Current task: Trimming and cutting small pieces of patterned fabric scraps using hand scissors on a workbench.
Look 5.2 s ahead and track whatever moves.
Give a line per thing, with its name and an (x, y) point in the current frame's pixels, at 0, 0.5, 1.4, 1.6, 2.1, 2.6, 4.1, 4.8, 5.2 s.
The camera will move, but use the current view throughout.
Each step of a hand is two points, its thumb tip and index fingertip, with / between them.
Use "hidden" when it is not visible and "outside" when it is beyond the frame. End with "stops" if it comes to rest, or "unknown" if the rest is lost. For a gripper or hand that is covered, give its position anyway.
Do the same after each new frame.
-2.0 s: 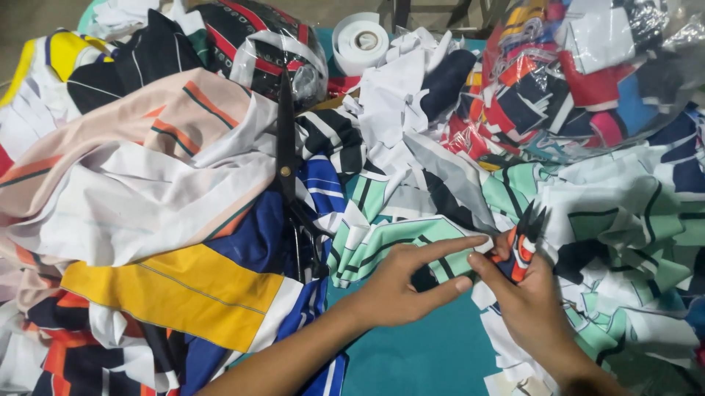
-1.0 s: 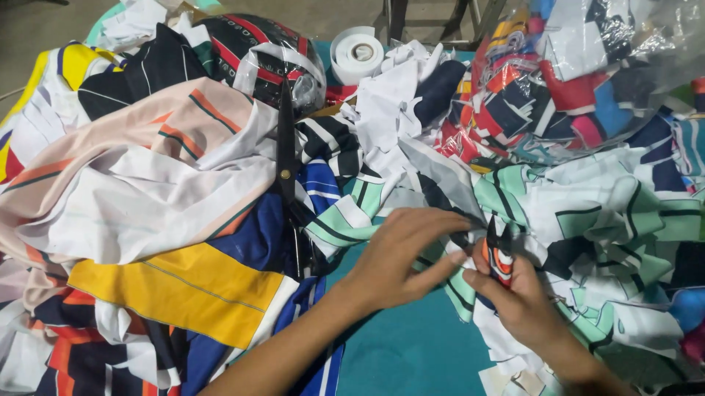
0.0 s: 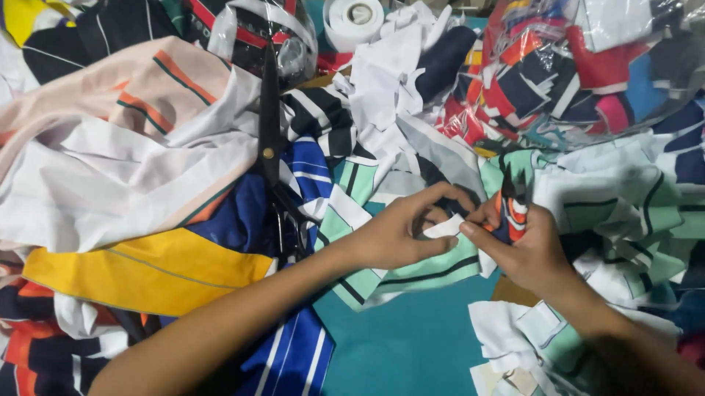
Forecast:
small thread snips with fabric-wrapped handle: (513, 209) (510, 217) (516, 218) (503, 227) (494, 225) (488, 242) (479, 262) stops
mint green fabric strip with black stripes: (402, 272) (406, 275) (412, 284) (405, 281) (388, 285) (397, 283) (389, 288) stops
left hand: (454, 239)/(473, 204) (432, 230)/(468, 207) (450, 240)/(470, 232) (436, 230)/(465, 220) (432, 233)/(458, 222) (442, 233)/(460, 222) (447, 271)/(475, 246) (455, 275)/(477, 246) (454, 278)/(477, 247)
right hand: (464, 229)/(493, 231) (466, 239)/(492, 241) (471, 233)/(495, 241) (466, 243)/(489, 247) (475, 238)/(476, 247) (497, 252)/(475, 274) (483, 262)/(465, 276) (481, 261)/(511, 287) (480, 261)/(524, 276)

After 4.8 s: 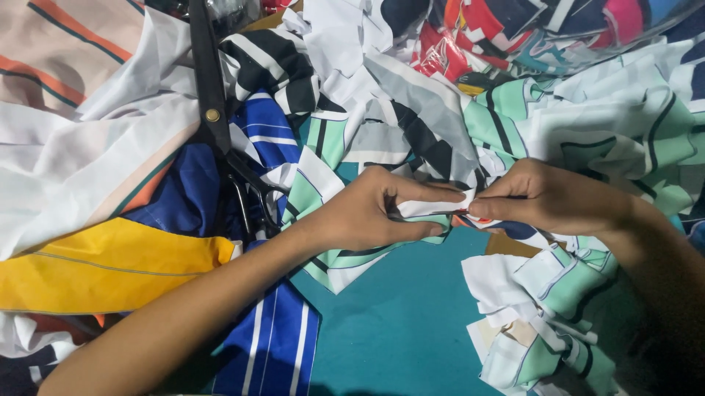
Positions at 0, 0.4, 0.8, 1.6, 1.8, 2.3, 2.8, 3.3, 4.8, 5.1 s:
small thread snips with fabric-wrapped handle: (467, 215) (467, 217) (468, 217) (468, 210) (469, 206) (465, 204) (468, 206) (467, 202) stops
mint green fabric strip with black stripes: (366, 256) (369, 257) (370, 256) (377, 255) (383, 246) (379, 244) (374, 253) (371, 254) (372, 254) (379, 247)
left hand: (442, 233)/(466, 197) (441, 236)/(466, 198) (442, 238)/(467, 198) (438, 217)/(468, 179) (419, 188)/(452, 162) (438, 190)/(443, 183) (444, 221)/(462, 194) (447, 220)/(462, 187) (450, 208)/(465, 179) (436, 187)/(439, 189)
right hand: (472, 212)/(506, 236) (471, 212)/(521, 224) (471, 214)/(509, 236) (472, 210)/(500, 239) (471, 204)/(499, 237) (471, 204)/(509, 232) (472, 204)/(510, 233) (470, 200)/(508, 229) (471, 194)/(500, 228) (473, 194)/(490, 231)

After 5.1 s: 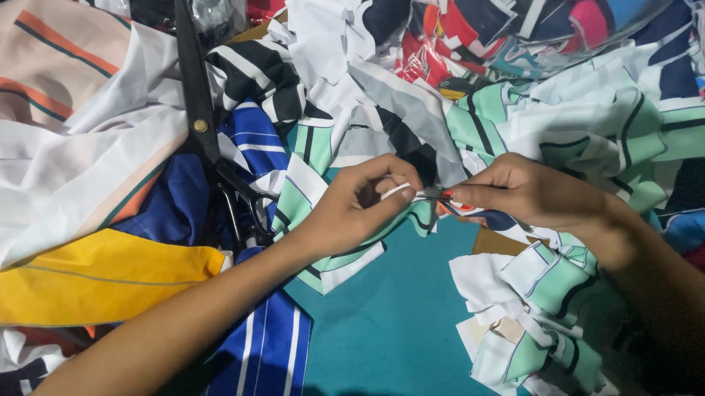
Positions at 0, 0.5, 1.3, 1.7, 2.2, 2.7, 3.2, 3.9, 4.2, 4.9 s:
mint green fabric strip with black stripes: (362, 250) (362, 248) (356, 259) (355, 259) (355, 260) (353, 262) stops
left hand: (415, 190)/(418, 192) (406, 190)/(433, 194) (427, 213)/(442, 193) (427, 211)/(441, 193) (421, 211)/(442, 193) (418, 215)/(443, 196) (420, 218)/(446, 197) (425, 221)/(448, 197) stops
right hand: (454, 196)/(473, 231) (453, 202)/(485, 231) (453, 201)/(485, 227) (451, 201)/(488, 229) (451, 200)/(480, 231) (451, 207)/(465, 236) (453, 207)/(463, 238) (449, 205)/(481, 232) (450, 208)/(458, 241) (449, 207)/(485, 233)

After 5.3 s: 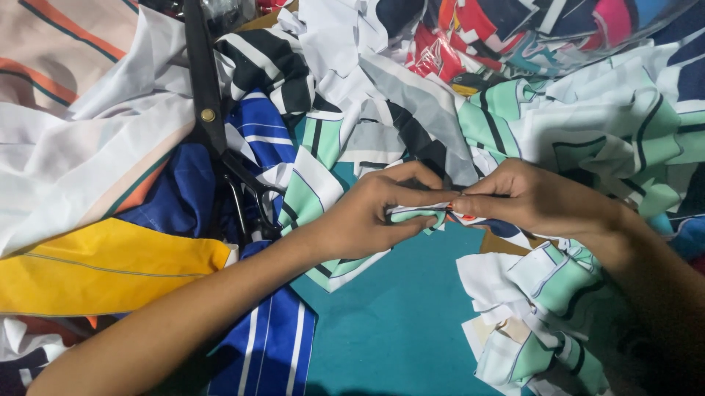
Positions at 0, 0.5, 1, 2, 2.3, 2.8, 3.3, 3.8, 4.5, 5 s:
small thread snips with fabric-wrapped handle: (454, 210) (453, 210) (453, 211) (473, 180) (474, 180) (481, 179) (517, 138) (482, 202) (497, 209) (509, 195)
mint green fabric strip with black stripes: (357, 263) (356, 263) (356, 263) (377, 238) (380, 235) (381, 240) (388, 213) (399, 198) (402, 204) (398, 199)
left hand: (437, 222)/(463, 198) (438, 223)/(463, 197) (437, 224)/(465, 195) (416, 176)/(438, 173) (418, 178)/(434, 162) (426, 184)/(435, 173) (451, 257)/(434, 258) (427, 210)/(412, 154) (437, 226)/(422, 170) (419, 212)/(437, 177)
right hand: (456, 206)/(500, 229) (454, 204)/(502, 227) (452, 207)/(492, 234) (471, 168)/(467, 208) (473, 167)/(459, 205) (449, 219)/(446, 184) (473, 163)/(483, 169) (434, 218)/(457, 224) (442, 216)/(474, 229) (453, 197)/(488, 218)

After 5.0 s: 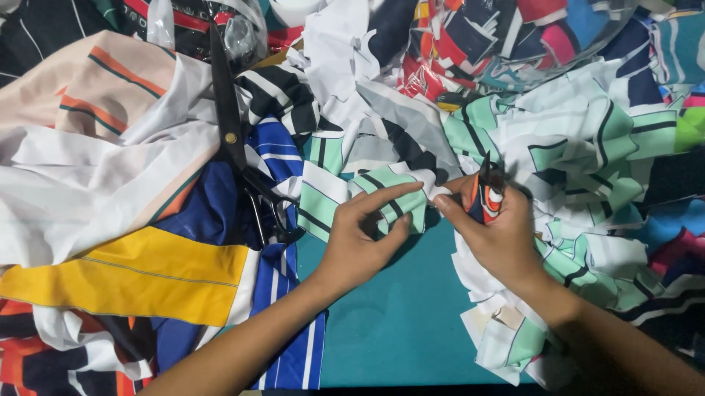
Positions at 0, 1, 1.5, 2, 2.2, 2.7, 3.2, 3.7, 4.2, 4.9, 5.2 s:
small thread snips with fabric-wrapped handle: (487, 192) (451, 231) (440, 244) (438, 238) (437, 239) (438, 239) (437, 240) (436, 240) (431, 229) stops
mint green fabric strip with black stripes: (391, 200) (387, 201) (389, 204) (390, 211) (389, 212) (389, 214) (387, 216) (387, 216) (380, 207) stops
left hand: (410, 210)/(422, 178) (399, 199)/(398, 167) (407, 211)/(398, 174) (412, 219)/(406, 182) (412, 221)/(406, 184) (414, 224)/(405, 185) (413, 224)/(405, 184) (414, 227)/(404, 185) (410, 213)/(400, 181) (414, 216)/(405, 183) (413, 218)/(403, 181)
right hand: (440, 197)/(471, 213) (464, 212)/(433, 237) (449, 221)/(431, 267) (444, 227)/(426, 264) (441, 227)/(425, 265) (440, 230)/(429, 268) (440, 231)/(429, 268) (439, 233)/(430, 270) (429, 228)/(422, 249) (424, 231)/(412, 243) (428, 233)/(415, 244)

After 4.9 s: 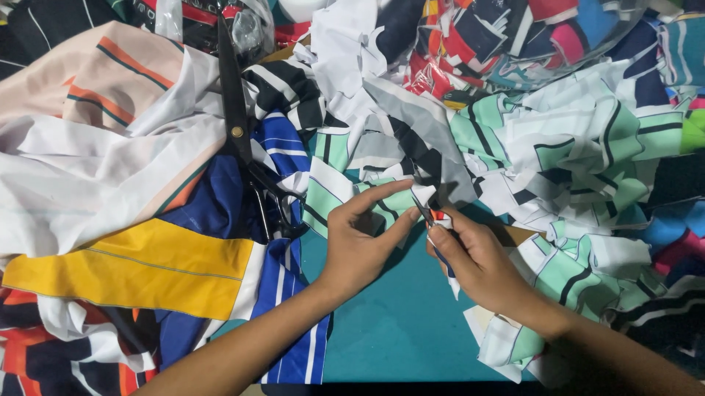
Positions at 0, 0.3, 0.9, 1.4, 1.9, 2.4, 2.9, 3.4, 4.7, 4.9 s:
left hand: (420, 212)/(412, 179) (419, 215)/(410, 177) (414, 211)/(403, 174) (417, 211)/(405, 175) (422, 213)/(408, 174) (418, 210)/(409, 176) (411, 208)/(398, 176) (421, 211)/(404, 173) (420, 217)/(407, 181) (420, 216)/(405, 180)
right hand: (430, 228)/(417, 240) (434, 230)/(420, 242) (432, 226)/(420, 243) (433, 227)/(419, 239) (435, 229)/(420, 237) (436, 230)/(423, 243) (433, 231)/(420, 244) (437, 230)/(420, 244) (436, 228)/(429, 255) (436, 230)/(429, 253)

